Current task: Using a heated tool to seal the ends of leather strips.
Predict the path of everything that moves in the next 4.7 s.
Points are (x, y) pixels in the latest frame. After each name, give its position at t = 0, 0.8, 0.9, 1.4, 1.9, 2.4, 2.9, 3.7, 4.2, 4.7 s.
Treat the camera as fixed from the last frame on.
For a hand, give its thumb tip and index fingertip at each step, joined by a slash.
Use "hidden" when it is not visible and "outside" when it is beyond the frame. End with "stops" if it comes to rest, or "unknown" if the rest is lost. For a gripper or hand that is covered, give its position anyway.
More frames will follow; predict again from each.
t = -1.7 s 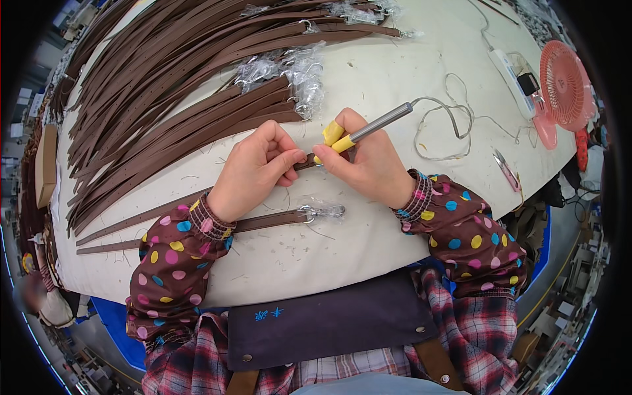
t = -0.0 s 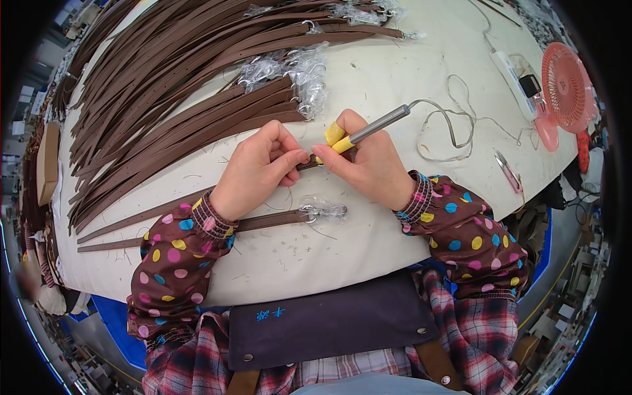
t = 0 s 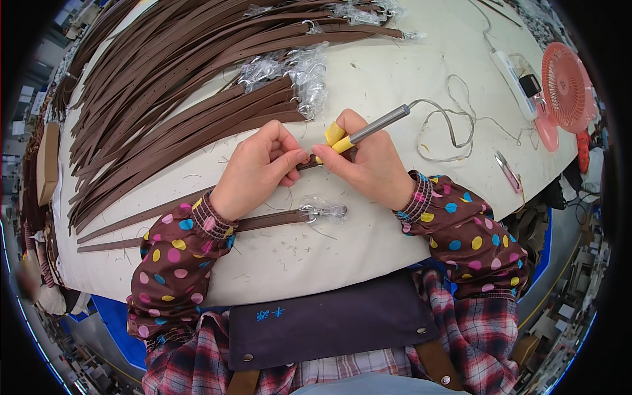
yellow and silver heated sealing pen: (366, 130) (372, 127) (370, 127) (366, 125) (365, 126) (364, 126) (377, 136) (355, 165) (386, 160) (362, 129)
brown leather strap with metal clasp: (200, 196) (198, 195) (198, 195) (195, 196) (196, 196) (196, 196) (196, 195) (185, 201) (192, 199) (191, 198)
left hand: (303, 151)/(293, 153) (306, 156)/(296, 152) (305, 153)/(295, 151) (299, 142)/(290, 147) (300, 143)/(291, 148) (299, 143)/(290, 147) (303, 165)/(290, 153) (277, 167)/(272, 154) (288, 186)/(280, 163) (296, 170)/(288, 166)
right hand: (317, 151)/(337, 144) (323, 141)/(344, 135) (321, 141)/(342, 135) (317, 145)/(338, 136) (317, 145)/(337, 135) (317, 145)/(337, 136) (324, 148)/(340, 134) (329, 162)/(330, 149) (335, 149)/(330, 138) (314, 153)/(331, 140)

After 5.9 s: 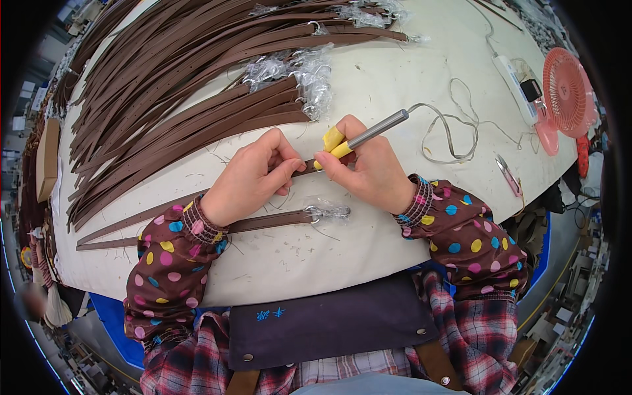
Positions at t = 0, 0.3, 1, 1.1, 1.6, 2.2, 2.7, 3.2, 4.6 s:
yellow and silver heated sealing pen: (362, 137) (363, 136) (365, 134) (365, 134) (363, 134) (363, 134) (372, 135) (361, 130) (365, 153)
brown leather strap with metal clasp: (197, 197) (197, 197) (194, 194) (195, 193) (195, 194) (196, 193) (264, 173) (271, 199) (271, 199)
brown leather strap with metal clasp: hidden hidden hidden hidden hidden hidden hidden (205, 139) (269, 170)
left hand: (297, 162)/(289, 164) (296, 162)/(288, 163) (295, 160)/(287, 155) (298, 157)/(288, 155) (298, 152)/(290, 153) (299, 151)/(291, 153) (287, 216)/(282, 203) (280, 173)/(272, 156) (287, 177)/(278, 157)

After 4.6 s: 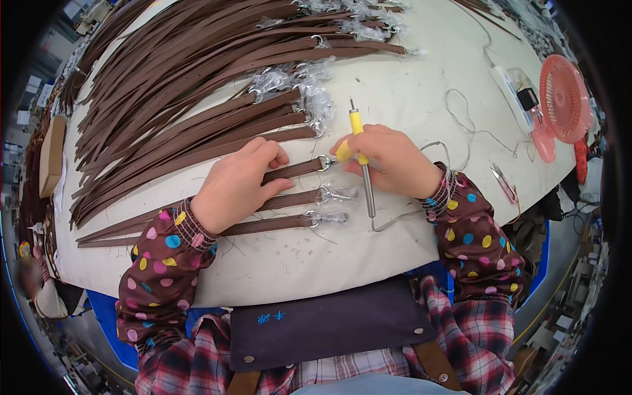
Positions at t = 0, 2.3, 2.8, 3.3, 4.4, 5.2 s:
yellow and silver heated sealing pen: (363, 161) (366, 141) (365, 142) (365, 141) hidden (384, 148)
brown leather strap with metal clasp: (272, 176) (207, 196) (207, 196) (207, 197) hidden (198, 197)
right hand: (351, 162)/(346, 156) (325, 161)/(340, 147) stops

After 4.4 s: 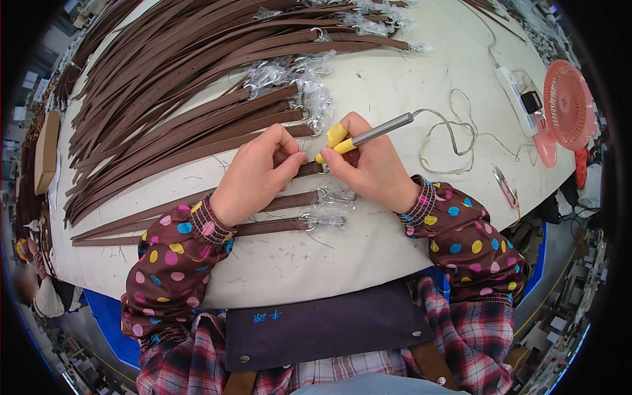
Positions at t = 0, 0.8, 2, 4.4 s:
yellow and silver heated sealing pen: hidden (385, 149) (370, 159) hidden

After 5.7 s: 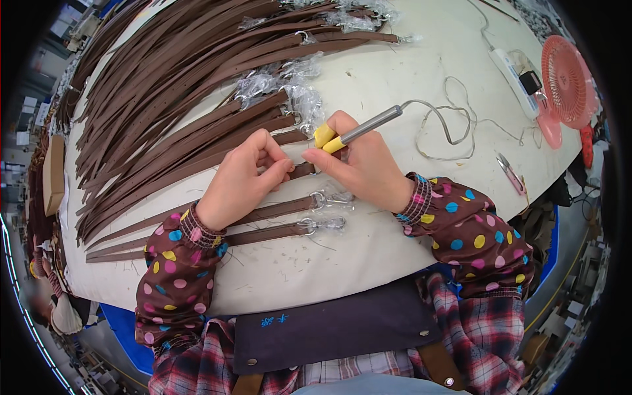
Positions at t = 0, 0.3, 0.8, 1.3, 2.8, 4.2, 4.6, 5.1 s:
yellow and silver heated sealing pen: (357, 132) (361, 178) (356, 145) (339, 157) (355, 127) stops
brown leather strap with metal clasp: (190, 206) (279, 201) (269, 209) stops
brown leather strap with metal clasp: (205, 163) (205, 163) (188, 181) (270, 175) (299, 166) stops
left hand: (290, 161)/(279, 161) (304, 211)/(291, 193) (269, 155)/(260, 145) (285, 181)/(276, 166) (296, 163)/(285, 165) (297, 163)/(286, 165) (295, 160)/(285, 162) (290, 152)/(282, 157)
right hand: (308, 155)/(327, 143) (322, 169)/(318, 154) (327, 142)/(330, 122) (320, 166)/(321, 134) (312, 151)/(327, 143) (312, 152)/(329, 142) (312, 150)/(329, 138) (309, 149)/(327, 135)

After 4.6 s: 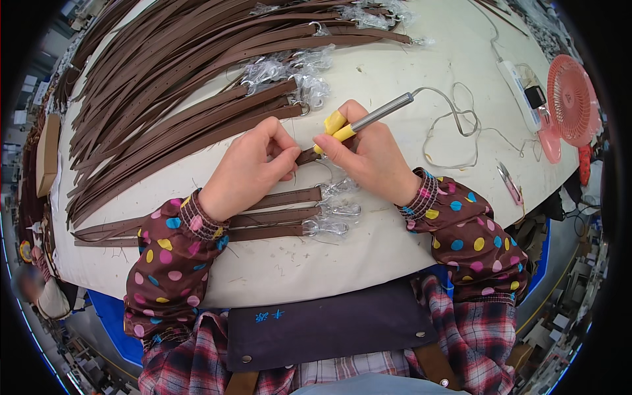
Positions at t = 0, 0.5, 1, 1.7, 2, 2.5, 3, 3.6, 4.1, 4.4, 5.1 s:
yellow and silver heated sealing pen: (363, 122) (361, 121) (361, 121) (353, 158) (357, 163) (363, 132) (359, 135) (367, 129) (373, 124) (371, 127) (368, 129)
brown leather strap with metal clasp: (303, 157) (303, 157) (302, 157) (191, 182) (185, 197) (300, 165) (299, 166) (299, 166) (148, 218) (299, 168) (301, 166)
left hand: (298, 151)/(287, 152) (293, 142)/(284, 147) (293, 142)/(284, 147) (282, 169)/(274, 154) (289, 181)/(283, 161) (292, 168)/(283, 165) (294, 167)/(283, 164) (293, 166)/(283, 164) (305, 165)/(294, 157) (299, 161)/(292, 161) (299, 160)/(289, 154)
right hand: (317, 142)/(335, 132) (314, 140)/(333, 128) (314, 141)/(333, 128) (330, 155)/(326, 135) (334, 160)/(329, 145) (314, 154)/(329, 142) (312, 155)/(326, 146) unknown

